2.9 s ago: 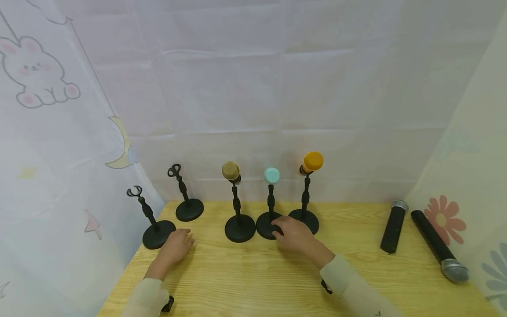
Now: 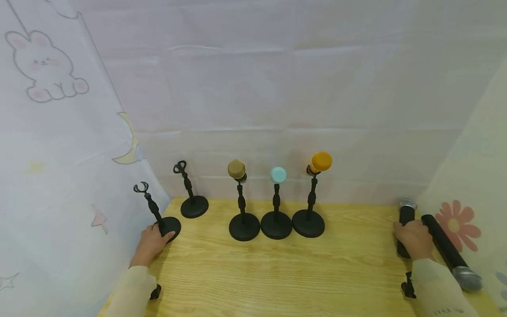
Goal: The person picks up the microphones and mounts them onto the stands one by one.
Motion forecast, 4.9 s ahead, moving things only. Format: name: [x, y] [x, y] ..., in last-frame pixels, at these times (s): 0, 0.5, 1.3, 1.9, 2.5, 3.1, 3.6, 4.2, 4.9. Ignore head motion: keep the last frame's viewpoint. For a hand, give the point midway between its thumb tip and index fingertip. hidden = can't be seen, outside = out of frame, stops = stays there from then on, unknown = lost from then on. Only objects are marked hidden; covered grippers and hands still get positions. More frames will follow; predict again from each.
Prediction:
black microphone stand with U-shaped clip: [157, 213] [160, 216] [170, 222] [181, 227] [200, 232] [214, 236] [224, 239] [240, 243] [258, 245]
black microphone with silver mesh head: [406, 226] [406, 222] [402, 213] [397, 211] [382, 208] [378, 208] [373, 211] [366, 215] [356, 211]
left hand: [168, 230] [171, 233] [181, 240] [192, 246] [209, 251] [223, 255] [234, 258] [248, 262] [265, 266]
right hand: [412, 229] [415, 222] [399, 211] [393, 210] [381, 208] [373, 211] [366, 212] [356, 220] [346, 217]

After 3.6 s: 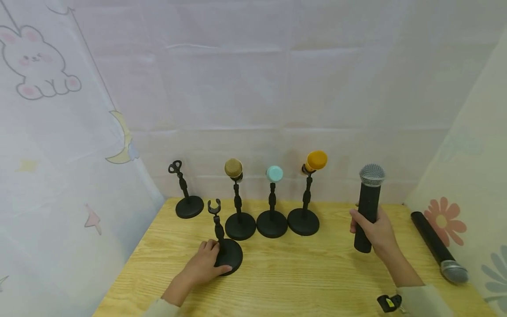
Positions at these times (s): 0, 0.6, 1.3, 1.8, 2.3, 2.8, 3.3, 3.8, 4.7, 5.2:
black microphone stand with U-shaped clip: [221, 239] [237, 242] [255, 244] [264, 246] [273, 249] [282, 251] [286, 252] stops
black microphone with silver mesh head: [368, 208] [361, 211] [352, 208] [338, 206] [328, 203] [320, 204] [313, 205] [302, 210] [290, 220] [293, 218]
left hand: [231, 258] [245, 261] [262, 264] [272, 267] [281, 271] [290, 274] [293, 275] stops
right hand: [360, 210] [351, 217] [341, 215] [328, 213] [317, 210] [307, 211] [297, 208] [291, 206] [282, 210] [281, 208]

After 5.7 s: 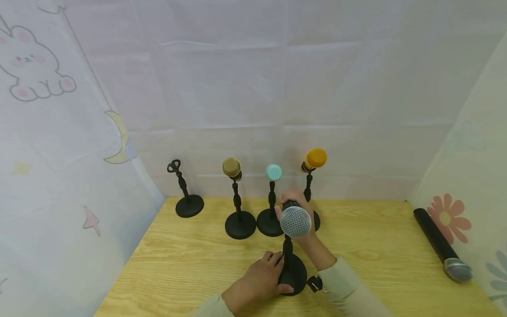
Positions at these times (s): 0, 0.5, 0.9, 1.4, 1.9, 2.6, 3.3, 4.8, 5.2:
right hand: [285, 204] [290, 204] [292, 209] [292, 210] [295, 211] [298, 215] [299, 213] [289, 215] [293, 217]

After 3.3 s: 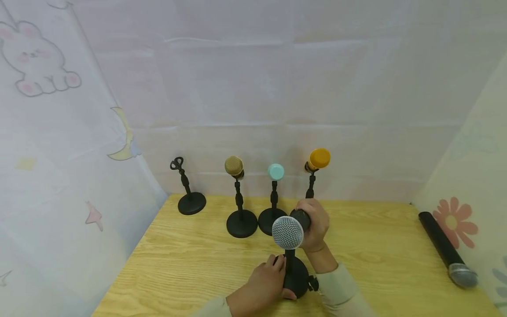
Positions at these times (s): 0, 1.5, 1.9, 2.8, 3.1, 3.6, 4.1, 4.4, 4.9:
right hand: [301, 213] [291, 215] [295, 217] [294, 214] [296, 213] [297, 212] [301, 212] [299, 213] [289, 213]

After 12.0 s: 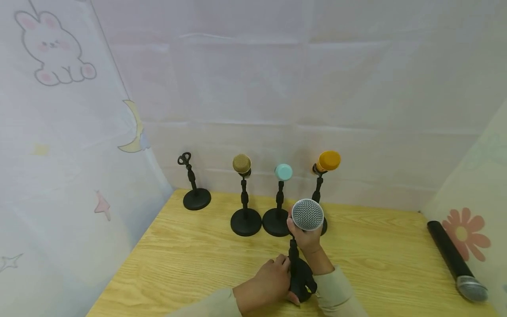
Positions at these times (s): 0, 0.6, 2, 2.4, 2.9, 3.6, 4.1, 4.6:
black microphone with silver mesh head: [307, 216] [308, 221] [316, 222] [312, 223] [309, 224] [308, 232] stops

